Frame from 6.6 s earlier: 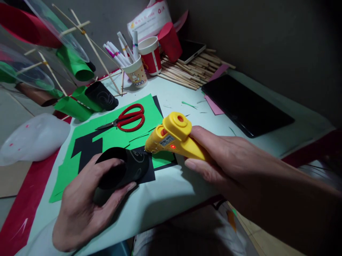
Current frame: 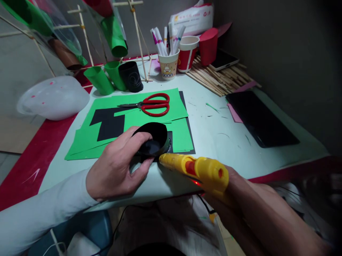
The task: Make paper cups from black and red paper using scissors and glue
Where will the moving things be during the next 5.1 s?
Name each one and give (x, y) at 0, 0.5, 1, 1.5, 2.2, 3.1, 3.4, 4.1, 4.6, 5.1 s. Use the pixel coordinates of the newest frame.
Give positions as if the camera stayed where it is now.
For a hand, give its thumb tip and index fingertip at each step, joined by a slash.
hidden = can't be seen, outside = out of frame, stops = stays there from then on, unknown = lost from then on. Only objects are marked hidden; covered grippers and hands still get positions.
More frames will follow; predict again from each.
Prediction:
yellow hot glue gun: hidden (214, 159) (209, 142) (198, 124) (238, 106) (232, 114) (219, 119) (199, 127) (188, 122) (186, 124)
black paper tube with swirl drawing: (153, 140) (153, 141) (152, 139) (152, 141) (147, 145) (148, 132) (145, 136) stops
small black paper square: (167, 146) (167, 146) (167, 146) (167, 146) (161, 157) (156, 146) (153, 148) (151, 150) stops
left hand: (148, 155)/(155, 143) (148, 154)/(155, 142) (147, 153)/(157, 142) (148, 154)/(155, 141) (143, 154)/(152, 132) (125, 138)/(140, 140) (127, 141)/(141, 146) (123, 145)/(139, 148) stops

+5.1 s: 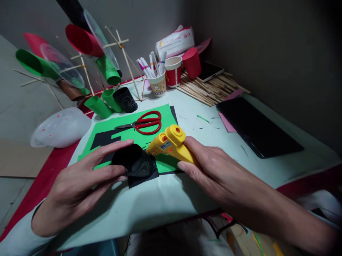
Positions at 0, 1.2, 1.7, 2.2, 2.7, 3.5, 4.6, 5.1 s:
yellow hot glue gun: (171, 144) (180, 154) (184, 163) (186, 166) (182, 154) (164, 137) (186, 164) (218, 139)
right hand: (180, 161)/(181, 163) (192, 174)/(196, 180) (197, 184)/(193, 187) (198, 187)/(192, 187) (190, 174)/(191, 176) (175, 154)/(179, 157) (209, 200)/(195, 161) (220, 165)/(215, 172)

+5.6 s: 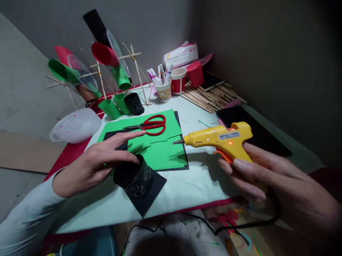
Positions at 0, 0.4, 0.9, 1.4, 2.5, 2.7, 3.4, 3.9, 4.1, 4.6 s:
yellow hot glue gun: (227, 139) (219, 138) (213, 134) (199, 128) (168, 124) (168, 124) (177, 129) (183, 137) (183, 141) (182, 149)
black paper tube with swirl drawing: (134, 176) (136, 175) (136, 160) (143, 143) stops
small black paper square: (146, 191) (150, 183) (154, 164) (151, 149) stops
left hand: (121, 157)/(140, 164) (123, 164)/(138, 166) (121, 150)/(132, 152) (134, 140)/(141, 140) (131, 152)/(138, 151) (131, 151)/(137, 152) (133, 150)/(137, 152) stops
right hand: (228, 158)/(224, 168) (224, 158)/(220, 165) (215, 151)/(214, 163) (201, 142)/(203, 153) (172, 137)/(170, 137) (173, 136)/(170, 137) (183, 140)/(184, 145) (189, 149)/(188, 152) (188, 154)/(189, 156) (191, 165)/(185, 165)

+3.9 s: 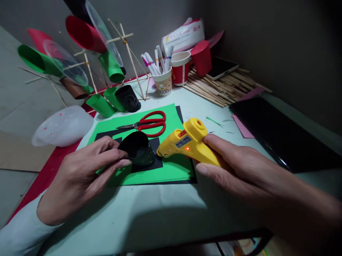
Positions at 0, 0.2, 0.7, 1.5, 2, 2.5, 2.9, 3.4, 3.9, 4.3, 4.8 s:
yellow hot glue gun: (188, 142) (188, 147) (187, 160) (182, 139) (166, 125) (178, 134) (186, 151) (220, 125) (224, 124) (224, 104) (166, 52)
black paper tube with swirl drawing: (137, 149) (137, 149) (135, 149) (135, 149) (135, 149) (135, 149) (135, 149) (134, 150) (133, 154) (105, 162) hidden
small black paper square: (149, 157) (149, 157) (149, 157) (149, 157) (149, 157) (149, 157) (149, 157) (149, 157) (147, 159) (139, 159) (118, 132)
left hand: (125, 161)/(129, 160) (124, 162)/(129, 161) (124, 161)/(128, 161) (124, 162)/(129, 162) (124, 163)/(129, 163) (124, 161)/(129, 162) (125, 162)/(128, 162) (112, 156)/(126, 144) (132, 136)/(131, 137) (90, 133)/(101, 137) unknown
right hand: (197, 159)/(196, 162) (195, 166)/(197, 168) (201, 184)/(192, 183) (190, 157)/(188, 160) (174, 141)/(174, 142) (187, 152)/(188, 155) (194, 170)/(181, 154) (229, 144)/(222, 159) (234, 143)/(227, 158) (216, 134)/(212, 133) (119, 100)/(155, 97)

